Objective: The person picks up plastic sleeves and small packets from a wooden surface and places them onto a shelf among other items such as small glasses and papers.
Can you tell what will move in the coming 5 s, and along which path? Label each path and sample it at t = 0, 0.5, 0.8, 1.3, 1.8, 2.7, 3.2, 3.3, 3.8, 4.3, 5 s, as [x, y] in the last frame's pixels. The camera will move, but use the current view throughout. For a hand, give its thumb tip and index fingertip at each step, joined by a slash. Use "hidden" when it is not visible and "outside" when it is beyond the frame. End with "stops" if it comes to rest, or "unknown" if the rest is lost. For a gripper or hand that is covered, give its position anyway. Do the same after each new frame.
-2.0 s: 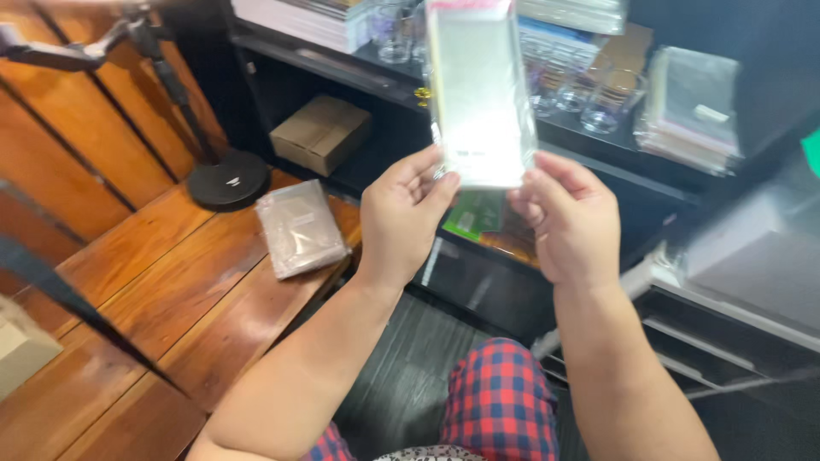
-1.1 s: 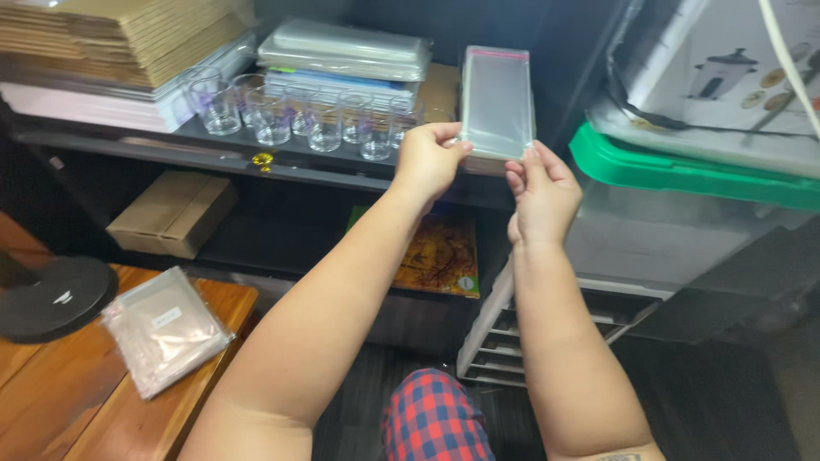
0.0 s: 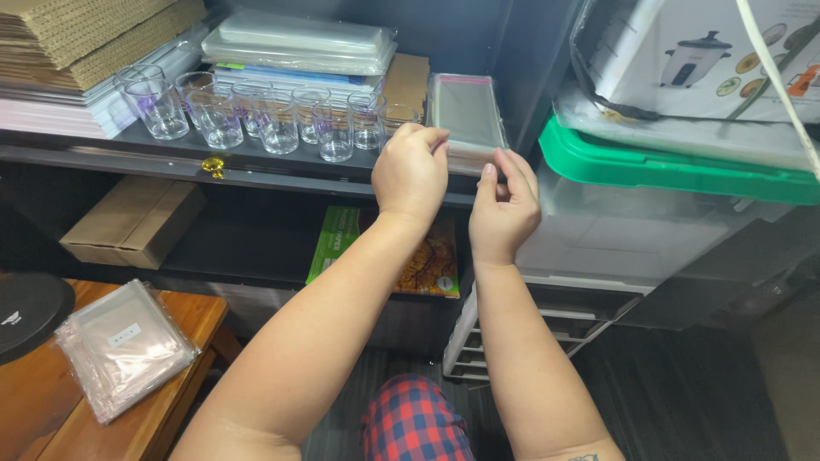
clear sleeve packet with white label: [127, 344] [127, 344] [127, 344] [127, 344] [127, 344] [106, 347] [106, 353] [105, 353] [90, 363] [97, 363] [78, 320]
left hand: [441, 144]/[444, 137] [442, 153]/[441, 138] [396, 194]/[391, 175] [141, 337]/[119, 329] [75, 419]/[61, 415] [85, 410]/[78, 406] [86, 407]/[80, 411] [83, 407]/[77, 412] [60, 417]/[55, 425] [78, 412]/[61, 412] [67, 396]/[39, 384]
right hand: [493, 167]/[501, 151] [474, 182]/[493, 160] [433, 211]/[437, 199] [292, 276]/[283, 273] [187, 354]/[175, 352] [138, 368]/[149, 360] [140, 374]/[149, 369] [138, 376]/[148, 370] [124, 388]/[133, 383] [127, 387]/[137, 378] [140, 357]/[143, 342]

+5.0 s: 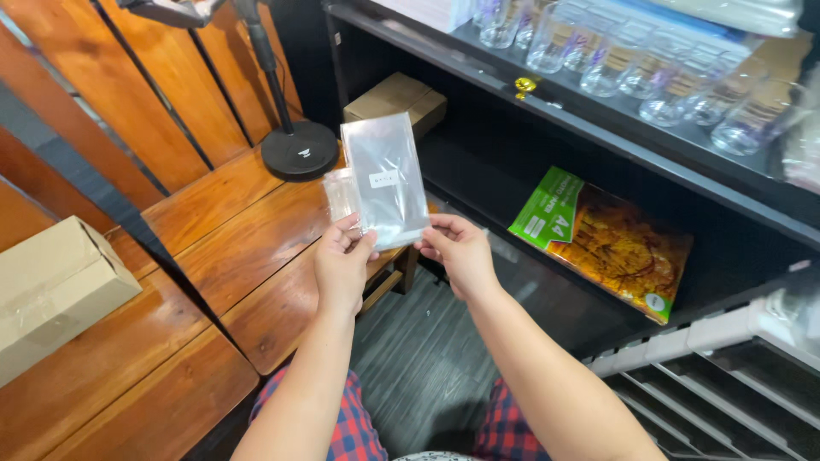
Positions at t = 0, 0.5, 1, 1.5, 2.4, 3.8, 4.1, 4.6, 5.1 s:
clear sleeve packet with white label: [384, 181] [518, 102] [819, 57] outside outside outside stops
left hand: [373, 234]/[358, 216] [501, 178]/[482, 147] [810, 125]/[785, 80] outside outside [530, 228]/[531, 218] [404, 235]/[402, 231] [350, 249]/[346, 244] [354, 251]/[350, 243]
right hand: [423, 230]/[425, 219] [575, 188]/[578, 170] outside outside outside [678, 220]/[683, 214] [553, 223]/[554, 215] [437, 243]/[438, 236] [398, 245]/[403, 233]

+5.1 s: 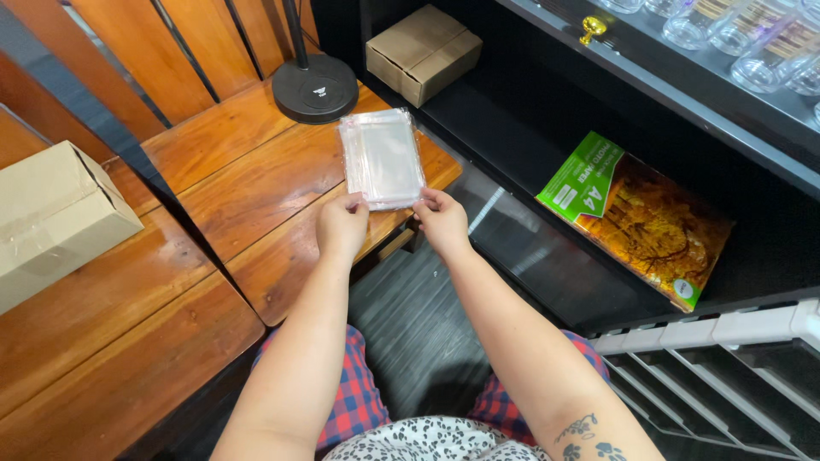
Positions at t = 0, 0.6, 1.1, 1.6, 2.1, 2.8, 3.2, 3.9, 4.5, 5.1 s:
plain clear sleeve packet: [383, 159] [383, 164] [385, 167] [385, 168] [387, 170] [383, 155] [458, 89] outside outside outside
left hand: [366, 206]/[362, 197] [369, 197]/[364, 203] [372, 195]/[360, 199] [375, 201]/[363, 194] [377, 206]/[363, 196] [378, 197]/[362, 185] [450, 149]/[434, 131] outside outside outside
right hand: [415, 205]/[421, 191] [417, 197]/[416, 197] [411, 193]/[415, 200] [409, 204]/[414, 202] [411, 204]/[421, 202] [422, 191]/[428, 185] [511, 147]/[520, 136] outside outside outside

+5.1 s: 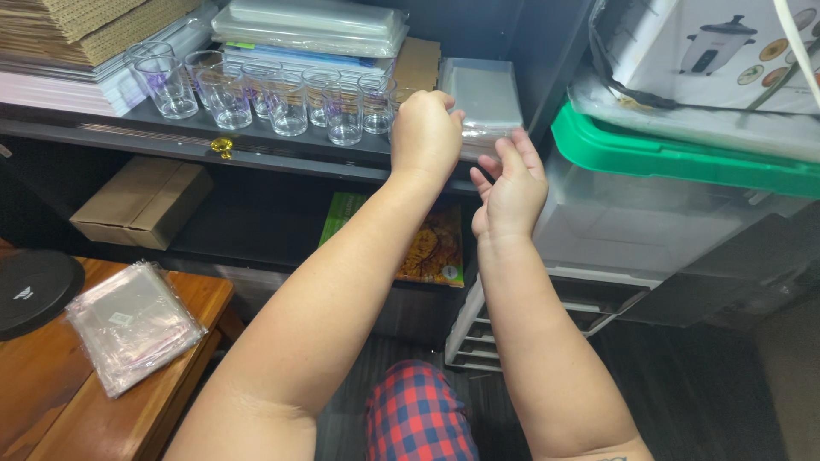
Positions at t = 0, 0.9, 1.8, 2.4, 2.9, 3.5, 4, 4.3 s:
left hand: [455, 111]/[448, 100] [318, 220]/[316, 210] [83, 390]/[72, 383] [101, 381]/[76, 376] [83, 380]/[74, 377] [70, 382]/[76, 373] [109, 380]/[80, 374] [110, 374]/[84, 372]
right hand: [501, 143]/[516, 130] [413, 214]/[419, 206] [176, 333]/[177, 323] [146, 344]/[157, 330] [133, 356]/[147, 341] [143, 355]/[152, 348] [130, 366]/[152, 346] [133, 364]/[156, 345]

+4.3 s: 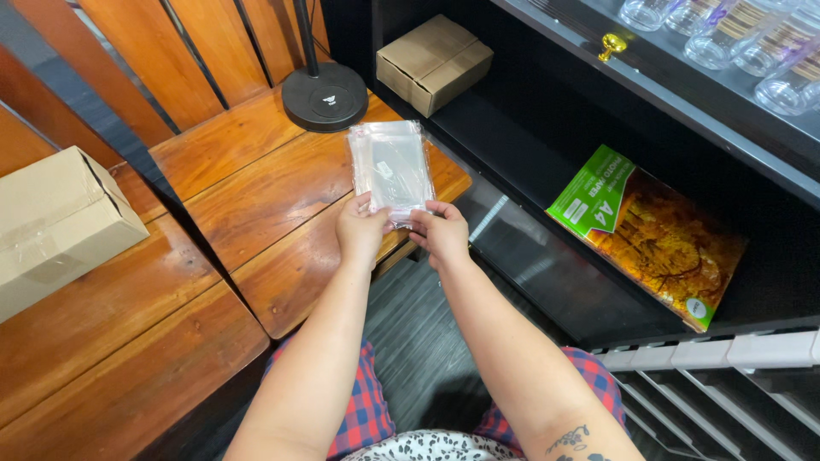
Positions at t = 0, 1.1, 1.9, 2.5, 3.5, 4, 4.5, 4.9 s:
clear sleeve packet with label and pink seal: [393, 173] [392, 173] [394, 175] [391, 173] [529, 99] outside outside outside
left hand: [389, 208]/[369, 193] [394, 203]/[358, 189] [372, 197]/[360, 185] [373, 199]/[367, 188] [525, 169]/[520, 144] outside outside outside
right hand: [412, 211]/[427, 204] [409, 213]/[414, 209] [411, 210]/[414, 210] [410, 210]/[416, 206] [597, 188]/[604, 179] outside outside outside

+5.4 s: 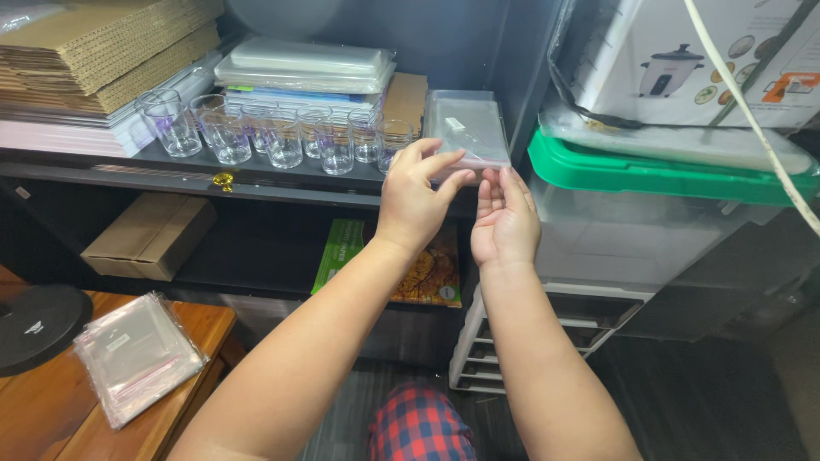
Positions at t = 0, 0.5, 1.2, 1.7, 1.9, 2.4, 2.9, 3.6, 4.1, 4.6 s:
left hand: [469, 172]/[462, 150] [458, 149]/[462, 141] [423, 192]/[424, 172] [258, 341]/[259, 328] [210, 379]/[213, 366] [67, 417]/[52, 411] [89, 413]/[72, 403] [73, 418]/[73, 424] [56, 423]/[61, 427] [73, 417]/[60, 421]
right hand: [507, 171]/[506, 169] [504, 163]/[505, 162] [440, 214]/[440, 212] [255, 338]/[255, 330] [209, 380]/[209, 370] [145, 403]/[144, 389] [124, 400]/[124, 375] [128, 405]/[128, 393] stops

